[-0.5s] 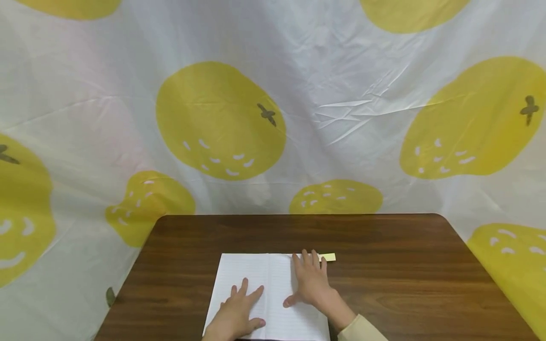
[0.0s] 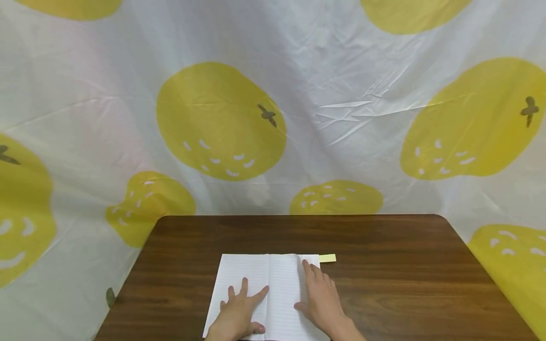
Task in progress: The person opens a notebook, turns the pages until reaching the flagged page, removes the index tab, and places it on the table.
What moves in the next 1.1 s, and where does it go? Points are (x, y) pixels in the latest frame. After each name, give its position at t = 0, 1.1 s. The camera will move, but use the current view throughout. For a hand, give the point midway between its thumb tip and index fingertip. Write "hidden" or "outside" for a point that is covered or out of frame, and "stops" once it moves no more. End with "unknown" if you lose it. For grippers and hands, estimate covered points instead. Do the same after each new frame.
right hand: (301, 276) (316, 276)

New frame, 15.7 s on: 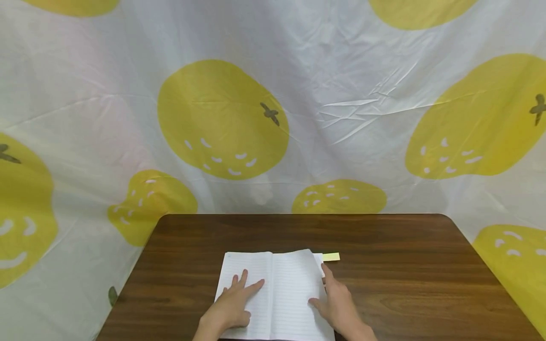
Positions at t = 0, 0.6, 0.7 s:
left hand: (259, 291) (269, 287) (269, 285)

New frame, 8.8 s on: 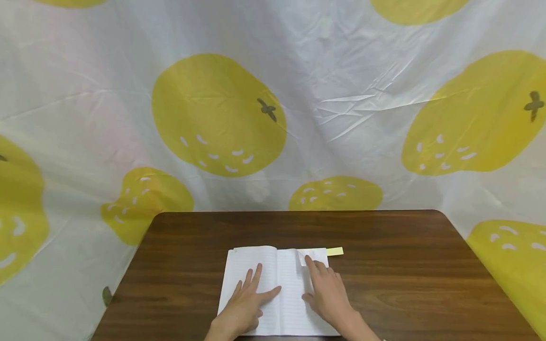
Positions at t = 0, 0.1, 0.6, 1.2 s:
left hand: (274, 293) (274, 294) (275, 290) (271, 266)
right hand: (307, 270) (312, 272) (326, 274) (304, 266)

